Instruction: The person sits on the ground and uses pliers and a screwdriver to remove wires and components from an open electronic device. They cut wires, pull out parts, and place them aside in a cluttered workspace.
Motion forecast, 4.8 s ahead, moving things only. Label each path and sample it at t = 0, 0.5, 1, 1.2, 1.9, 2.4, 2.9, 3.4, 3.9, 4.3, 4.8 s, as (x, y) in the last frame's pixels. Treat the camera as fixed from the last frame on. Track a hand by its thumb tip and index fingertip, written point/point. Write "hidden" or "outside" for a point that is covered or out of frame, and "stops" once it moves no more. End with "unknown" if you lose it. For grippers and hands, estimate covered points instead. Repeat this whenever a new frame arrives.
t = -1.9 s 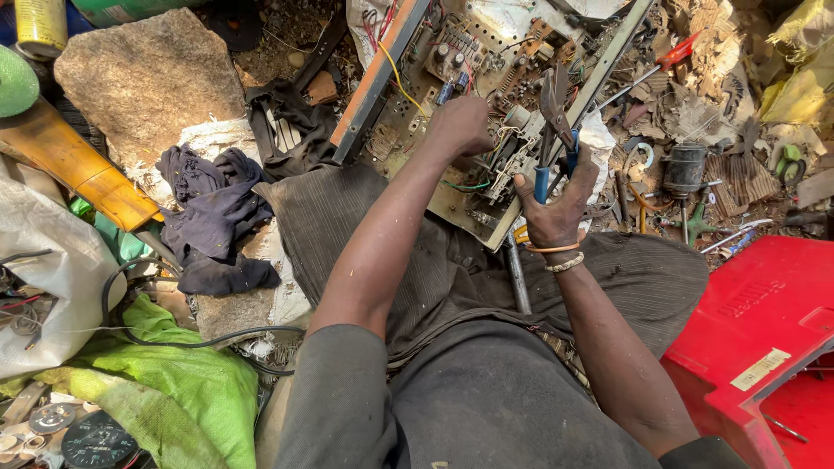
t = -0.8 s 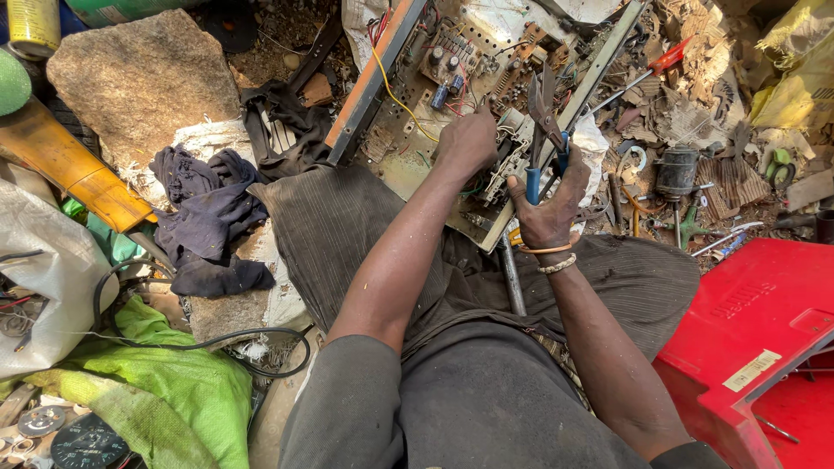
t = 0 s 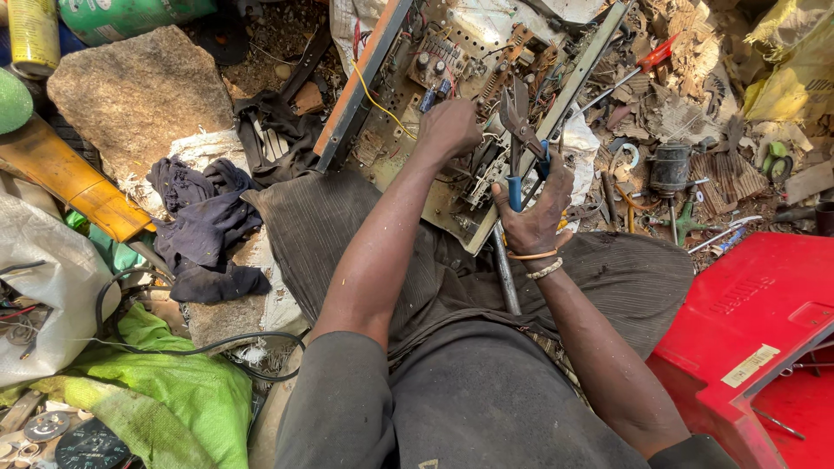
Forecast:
blue-handled cutting pliers: (521, 141) (570, 186) (651, 128) (640, 106) (622, 67) (667, 104) (632, 204) (643, 201) (567, 236) (574, 208) (521, 183)
open electronic device chassis: (467, 102) (499, 129) (509, 128) (513, 127) (508, 119) (522, 130) (553, 145) (577, 146) (522, 146) (508, 147) (511, 149)
bunch of yellow and multicolored wires: (410, 130) (440, 150) (447, 162) (448, 165) (448, 159) (467, 149) (486, 124) (514, 138) (456, 133) (440, 113) (448, 116)
left hand: (474, 127)/(465, 127) (494, 162)/(487, 169) (505, 167)/(494, 158) (510, 163)/(502, 139) (503, 149)/(493, 154) (507, 158)/(507, 158) (515, 165)/(505, 163) (540, 170)/(537, 176) (483, 166)/(467, 163) (471, 144)/(448, 141) (474, 143)/(454, 144)
right hand: (493, 186)/(554, 152) (526, 224)/(588, 199) (623, 164)/(666, 131) (637, 144)/(675, 106) (655, 95)/(682, 32) (637, 144)/(695, 120) (608, 226)/(655, 219) (610, 223)/(662, 220) (550, 273)/(586, 242) (583, 249)/(616, 199) (549, 204)/(553, 165)

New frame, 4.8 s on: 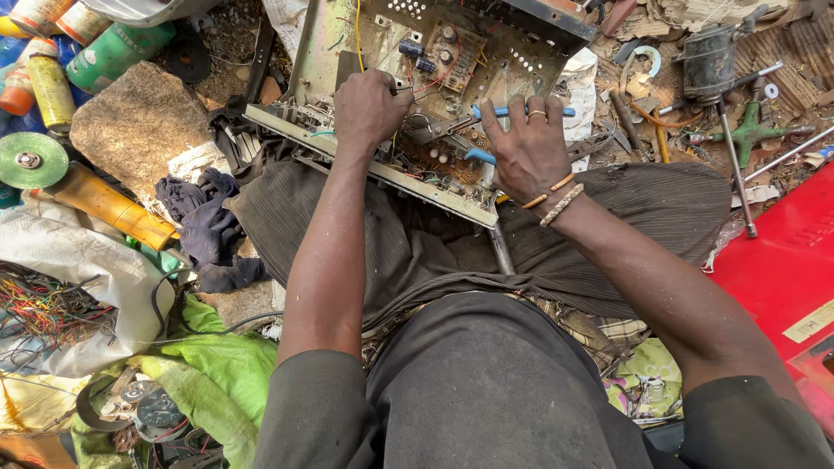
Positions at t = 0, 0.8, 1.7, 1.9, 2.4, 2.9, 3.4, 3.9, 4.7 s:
blue-handled cutting pliers: (459, 130) (441, 110) (442, 115) (442, 125) (445, 121) (437, 118) (442, 118) (442, 128) (445, 135)
open electronic device chassis: (427, 98) (418, 95) (418, 98) (417, 96) (412, 91) stops
left hand: (407, 96)/(389, 102) (400, 92)/(386, 103) (396, 95)/(385, 103) (394, 92)/(385, 101) (394, 89)/(381, 101) (392, 90)/(384, 101) (392, 88)/(385, 98) (401, 90)/(387, 99) (406, 108)/(386, 108)
right hand: (499, 146)/(490, 101) (468, 142)/(471, 84) (475, 152)/(459, 88) (476, 162)/(470, 105) (487, 155)/(471, 95) (464, 127)/(453, 71) (484, 122)/(504, 103) (478, 140)/(489, 111) (496, 148)/(485, 105)

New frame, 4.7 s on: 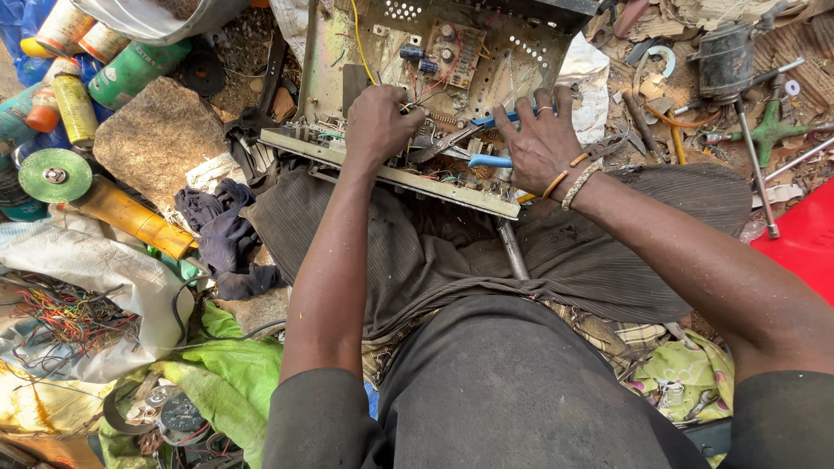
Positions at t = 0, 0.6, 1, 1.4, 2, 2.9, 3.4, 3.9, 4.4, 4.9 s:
blue-handled cutting pliers: (461, 139) (475, 141) (480, 148) (476, 153) (480, 131) (472, 131) (463, 135) (478, 136) (478, 163) (496, 151)
open electronic device chassis: (427, 94) (431, 101) (434, 101) (437, 105) (438, 100) (441, 103) (435, 99) (435, 100) (436, 98) (440, 93)
bunch of yellow and multicolored wires: (388, 89) (398, 95) (397, 98) (400, 96) (400, 87) (403, 92) (402, 90) (396, 88) (394, 84) (384, 59)
left hand: (422, 113)/(403, 114) (426, 110)/(411, 110) (425, 108)/(413, 105) (426, 109)/(414, 107) (419, 82)/(403, 105) (414, 87)/(396, 106) (413, 93)/(398, 111) (406, 79)/(396, 103) (406, 72)/(393, 101) (364, 47)/(384, 62)
right hand: (513, 152)/(502, 108) (539, 154)/(511, 111) (516, 168)/(517, 137) (515, 172)/(513, 142) (553, 152)/(539, 100) (521, 149)/(512, 96) (518, 156)/(506, 106) (545, 160)/(530, 107) (517, 180)/(515, 165) (543, 198)/(551, 136)

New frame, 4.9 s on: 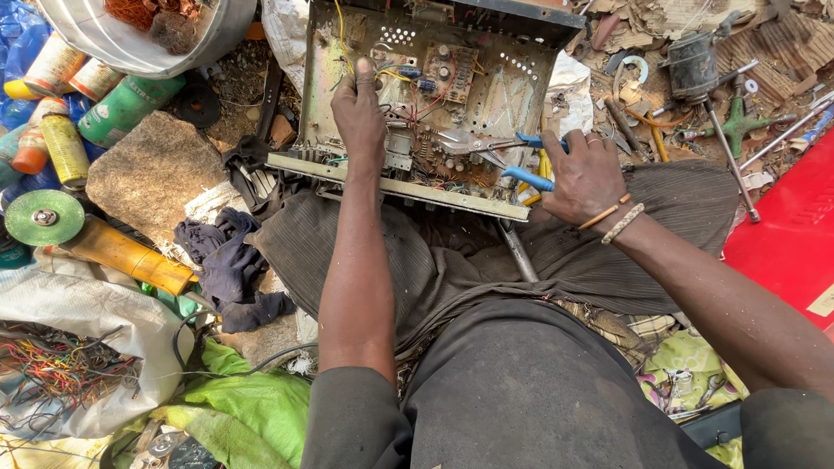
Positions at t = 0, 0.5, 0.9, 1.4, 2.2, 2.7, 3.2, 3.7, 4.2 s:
blue-handled cutting pliers: (495, 154) (446, 122) (441, 115) (506, 119) (454, 129) (481, 120) (562, 128) (598, 151) (586, 155)
bunch of yellow and multicolored wires: (380, 73) (365, 58) (341, 49) (132, 221) (23, 356) outside hidden hidden hidden
left hand: (363, 62)/(380, 77) (355, 63)/(377, 84) (334, 62)/(361, 81) (80, 238)/(103, 226) unknown
right hand: (545, 195)/(547, 135) (524, 145)/(505, 100) (506, 119)/(495, 99) (533, 169)/(548, 118) (466, 184)/(486, 142) (486, 187)/(510, 153) (537, 188)/(560, 177) (565, 202)/(579, 199) (561, 201)/(586, 172)

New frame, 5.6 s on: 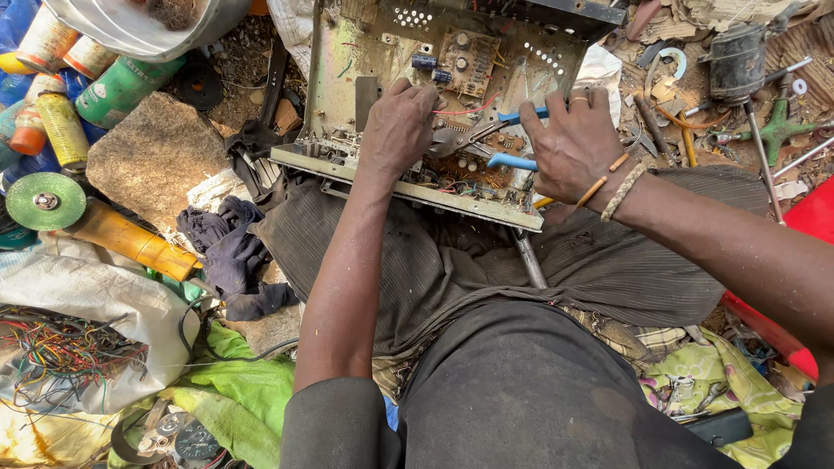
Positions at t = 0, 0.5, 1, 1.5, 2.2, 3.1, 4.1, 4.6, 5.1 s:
blue-handled cutting pliers: (482, 137) (474, 146) (556, 148) (535, 126) (437, 100) (462, 104) (482, 146) (487, 164) (489, 162)
open electronic device chassis: (440, 104) (440, 104) (440, 104) (440, 104) (432, 89) (441, 91) (431, 93) stops
bunch of thin red wires: (450, 113) (465, 95) (300, 26) (427, 106) (413, 96) (419, 107) (414, 135) (416, 127) (407, 130)
left hand: (441, 103)/(428, 106) (438, 110)/(424, 117) (284, 69)/(305, 86) (406, 89)/(410, 93) (379, 66)/(377, 63) (393, 126)/(387, 123) (372, 148)/(370, 149) (389, 142)/(381, 142) (380, 130)/(374, 132)
right hand: (547, 168)/(534, 104) (527, 179)/(531, 143) (568, 198)/(593, 163) (556, 180)/(586, 133) (495, 121)/(486, 71) (554, 113)/(521, 49) (520, 194)/(535, 134) (521, 215)/(537, 158) (516, 210)/(536, 154)

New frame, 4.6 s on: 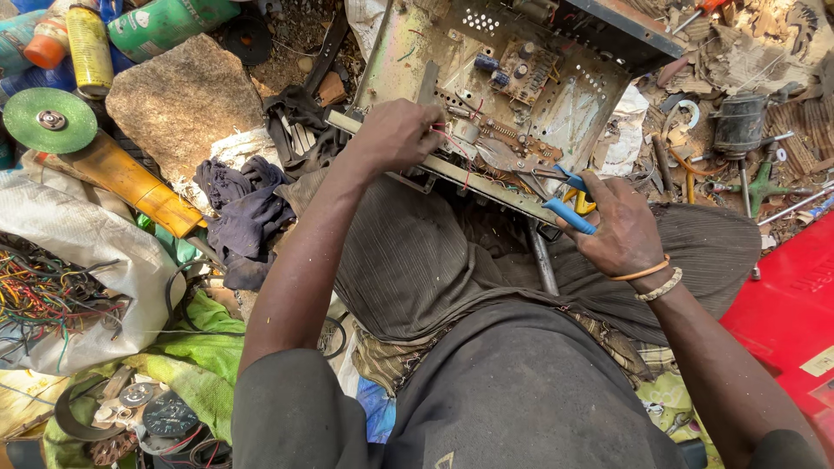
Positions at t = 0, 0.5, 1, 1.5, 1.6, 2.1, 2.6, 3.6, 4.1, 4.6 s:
blue-handled cutting pliers: (534, 176) (536, 174) (529, 179) (468, 122) (451, 118) (458, 119) (536, 137) (620, 179) (623, 141) (651, 165)
open electronic device chassis: (495, 102) (495, 102) (495, 102) (491, 95) (492, 93) (474, 94) (501, 101) stops
bunch of thin red wires: (450, 138) (443, 136) (381, 113) (377, 74) (376, 64) (295, 45) (442, 127) (401, 79) outside hidden
left hand: (441, 140)/(431, 139) (438, 126)/(431, 127) (387, 75)/(385, 100) (366, 54)/(371, 76) (364, 43)/(371, 70) (266, 5)/(297, 31) (437, 119)/(414, 107) (376, 72)/(370, 81) outside unknown
right hand: (559, 228)/(583, 177) (556, 223)/(582, 174) (544, 229)/(575, 182) (528, 174)/(524, 112) (510, 166)/(504, 103) (520, 158)/(512, 105) (548, 197)/(577, 158) (605, 227)/(643, 191) (600, 197)/(638, 164) (618, 208)/(663, 182)

